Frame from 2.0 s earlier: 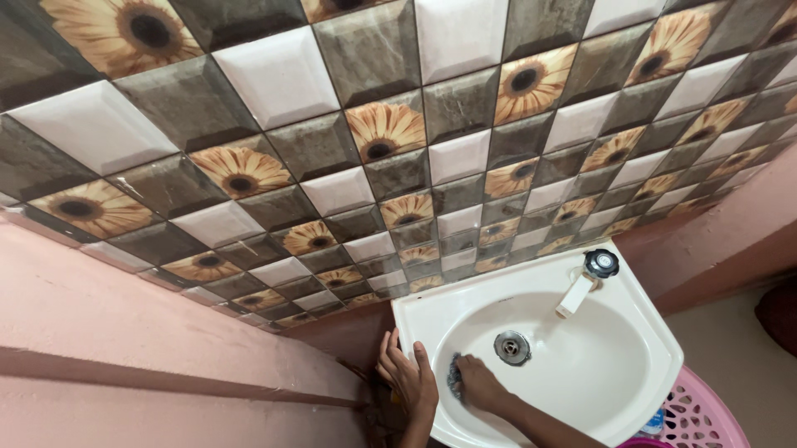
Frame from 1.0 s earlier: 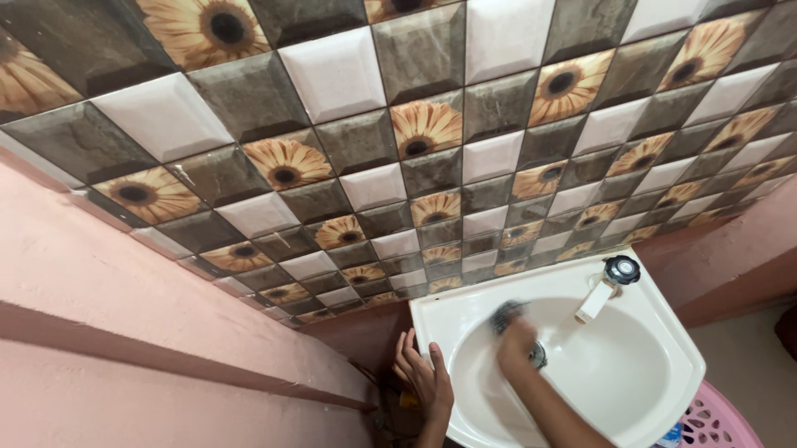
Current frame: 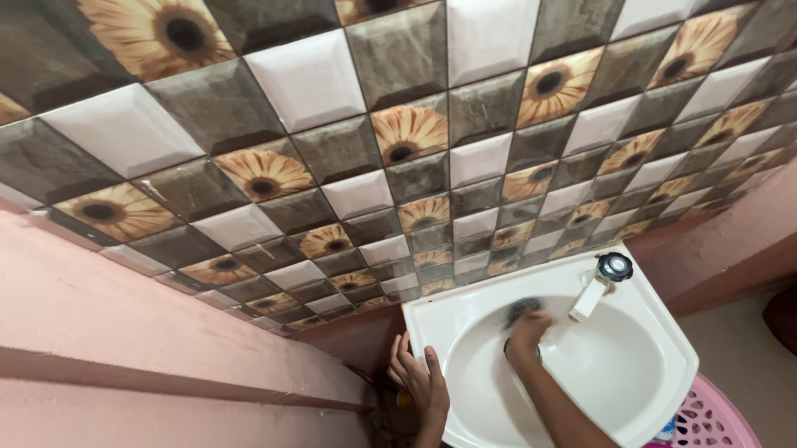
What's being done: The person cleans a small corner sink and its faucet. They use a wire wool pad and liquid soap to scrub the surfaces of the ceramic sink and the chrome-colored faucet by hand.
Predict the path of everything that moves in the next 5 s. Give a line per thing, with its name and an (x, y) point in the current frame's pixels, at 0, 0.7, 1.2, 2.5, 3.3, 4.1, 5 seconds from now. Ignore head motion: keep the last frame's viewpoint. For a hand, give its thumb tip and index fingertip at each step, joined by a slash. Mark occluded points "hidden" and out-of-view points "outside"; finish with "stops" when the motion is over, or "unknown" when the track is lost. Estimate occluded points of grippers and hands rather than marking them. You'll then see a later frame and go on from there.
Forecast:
grey wire wool pad: (523, 310) (565, 346) (551, 397) (624, 335) (660, 394) (424, 313) (565, 273)
left hand: (432, 349)/(409, 335) (434, 345)/(411, 332) (431, 345)/(408, 332) (430, 349)/(407, 335) (419, 351)/(399, 337) (403, 360)/(389, 341) (421, 346)/(402, 332)
right hand: (529, 303)/(534, 308) (556, 344)/(551, 326) (553, 402)/(544, 397) (660, 360)/(626, 333) (668, 421)/(656, 389) (429, 327)/(422, 314) (534, 278)/(564, 265)

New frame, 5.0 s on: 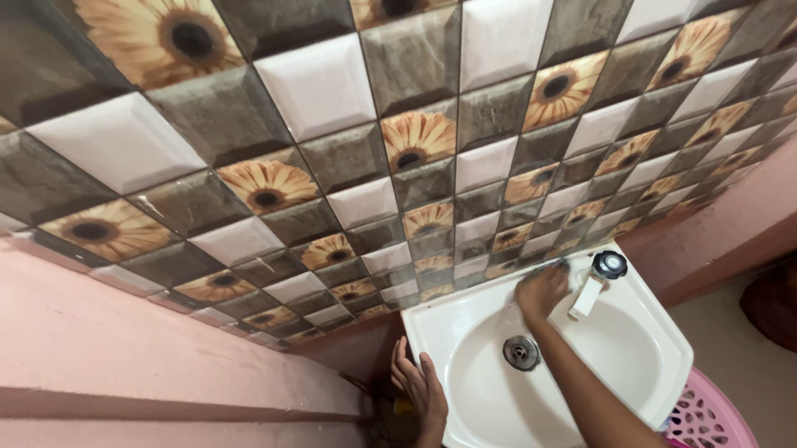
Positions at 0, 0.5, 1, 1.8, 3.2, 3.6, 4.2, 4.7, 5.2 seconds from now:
grey wire wool pad: (557, 269) (515, 283) (476, 297) (513, 430) (521, 333) (549, 437) (477, 379) (532, 363) (568, 379)
left hand: (422, 354)/(402, 340) (421, 353)/(402, 342) (418, 355)/(399, 340) (404, 348)/(383, 345) (419, 343)/(396, 338) stops
right hand: (527, 276)/(555, 261) (504, 294)/(527, 275) (474, 314)/(480, 296) (517, 433)/(514, 425) (517, 347)/(511, 329) (558, 436)/(542, 434) (487, 394)/(473, 383) (536, 391)/(520, 385) (574, 398)/(566, 399)

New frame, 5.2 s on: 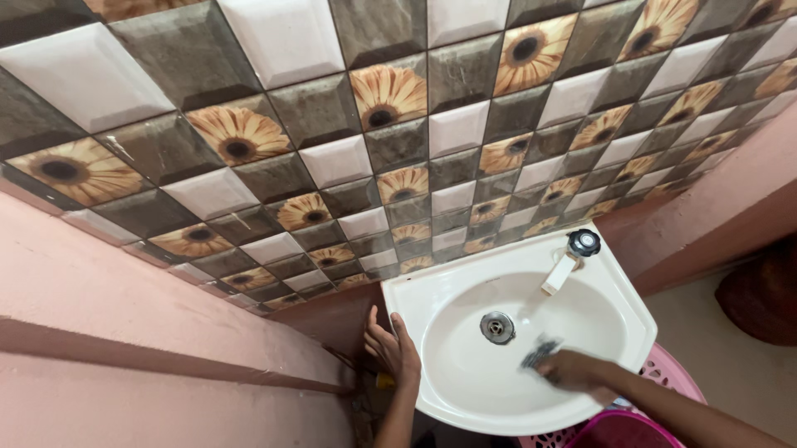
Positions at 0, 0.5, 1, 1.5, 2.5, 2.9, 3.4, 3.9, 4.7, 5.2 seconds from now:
grey wire wool pad: (542, 358) (512, 404) (475, 367) (499, 349) (510, 310) (514, 396) (577, 280) (597, 255) (448, 397) (411, 296)
left hand: (396, 316)/(374, 309) (396, 316)/(376, 309) (399, 314)/(377, 307) (398, 315)/(375, 309) (401, 314)/(382, 307) (400, 315)/(381, 308) (397, 313)/(379, 308) (396, 317)/(377, 309) (354, 345)/(346, 334) (384, 331)/(373, 322)
right hand: (546, 376)/(539, 377) (522, 413)/(501, 405) (490, 387)/(466, 372) (498, 379)/(483, 362) (506, 328)/(490, 307) (528, 402)/(511, 404) (592, 297)/(582, 282) (604, 276)/(594, 263) (459, 413)/(456, 398) (416, 292)/(411, 280)

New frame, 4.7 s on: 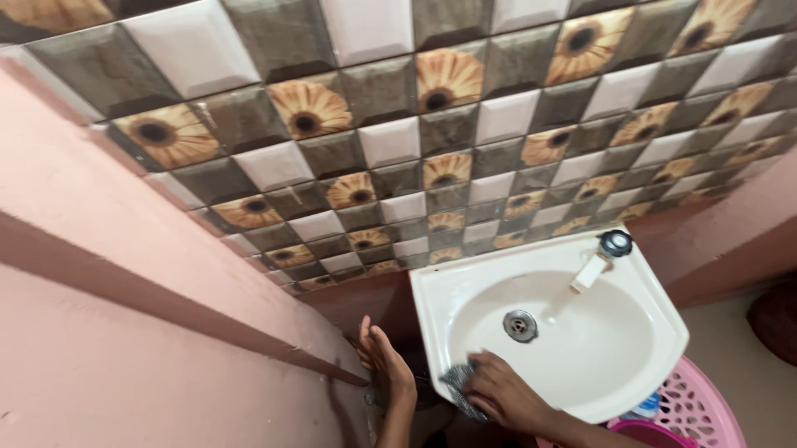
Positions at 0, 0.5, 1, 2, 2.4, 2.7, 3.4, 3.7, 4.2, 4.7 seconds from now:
grey wire wool pad: (462, 387) (430, 288) (492, 270) (474, 279) (421, 300) (431, 372) (533, 271) (546, 254) (506, 267) (437, 355)
left hand: (373, 330)/(366, 320) (403, 319)/(392, 311) (425, 315)/(403, 306) (424, 318)/(404, 307) (413, 322)/(395, 309) (385, 324)/(373, 311) (426, 321)/(405, 309) (427, 321)/(405, 307) (425, 323)/(405, 307) (394, 315)/(385, 303)
right hand: (472, 403)/(470, 389) (435, 284)/(431, 273) (482, 278)/(509, 264) (482, 282)/(483, 279) (422, 317)/(418, 290) (437, 384)/(428, 357) (532, 284)/(540, 261) (526, 256)/(557, 247) (495, 277)/(511, 259) (441, 377)/(435, 351)

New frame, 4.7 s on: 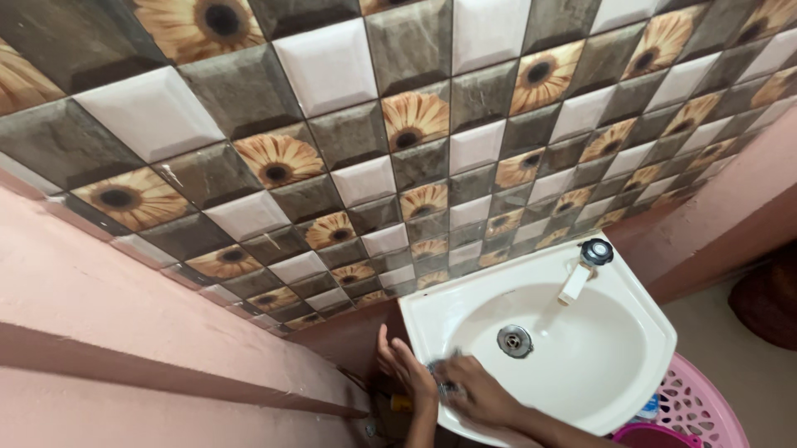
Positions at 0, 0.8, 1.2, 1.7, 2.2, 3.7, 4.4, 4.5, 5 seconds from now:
grey wire wool pad: (443, 377) (472, 332) (474, 385) (515, 364) (553, 359) (483, 381) (605, 333) (598, 358) (510, 331)
left hand: (396, 341)/(385, 329) (405, 321)/(389, 319) (409, 321)/(392, 320) (409, 323)/(392, 321) (408, 324)/(393, 321) (410, 319)/(390, 318) (401, 325)/(385, 321) (400, 324)/(385, 320) (408, 321)/(394, 320)
right hand: (450, 399)/(441, 373) (473, 320)/(476, 322) (475, 379)/(466, 375) (518, 389)/(499, 378) (557, 383)/(542, 367) (503, 402)/(478, 383) (610, 373)/(602, 363) (611, 383)/(609, 381) (513, 360)/(505, 335)

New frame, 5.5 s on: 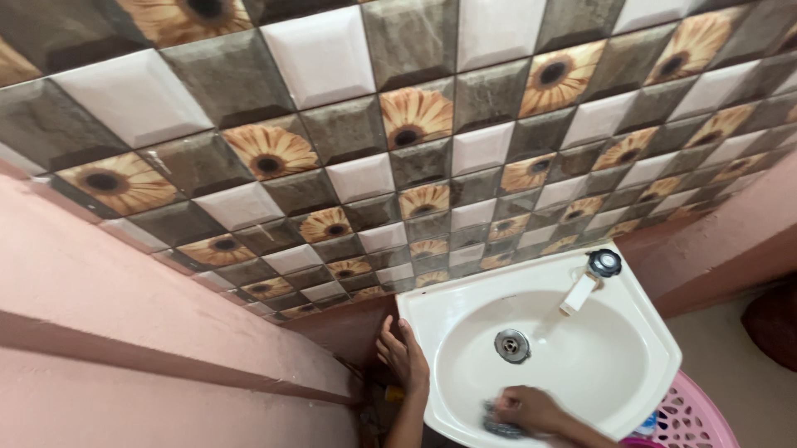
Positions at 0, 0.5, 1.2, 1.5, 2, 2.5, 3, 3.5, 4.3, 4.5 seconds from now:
grey wire wool pad: (502, 419) (573, 302) (524, 417) (586, 314) (603, 290) (581, 403) (523, 376) (527, 367) stops
left hand: (404, 321)/(390, 318) (403, 317)/(389, 315) (401, 316)/(389, 314) (403, 317)/(390, 314) (398, 319)/(384, 317) (402, 320)/(380, 315) (527, 404)/(530, 395) (531, 389)/(537, 385) stops
right hand: (497, 412)/(510, 411) (571, 295)/(583, 308) (524, 415)/(524, 413) (598, 336)/(585, 324) (610, 291)/(606, 282) (579, 395)/(583, 389) (570, 386)/(563, 381) (609, 397)/(613, 398) (603, 381)/(588, 376) (610, 386)/(601, 379)

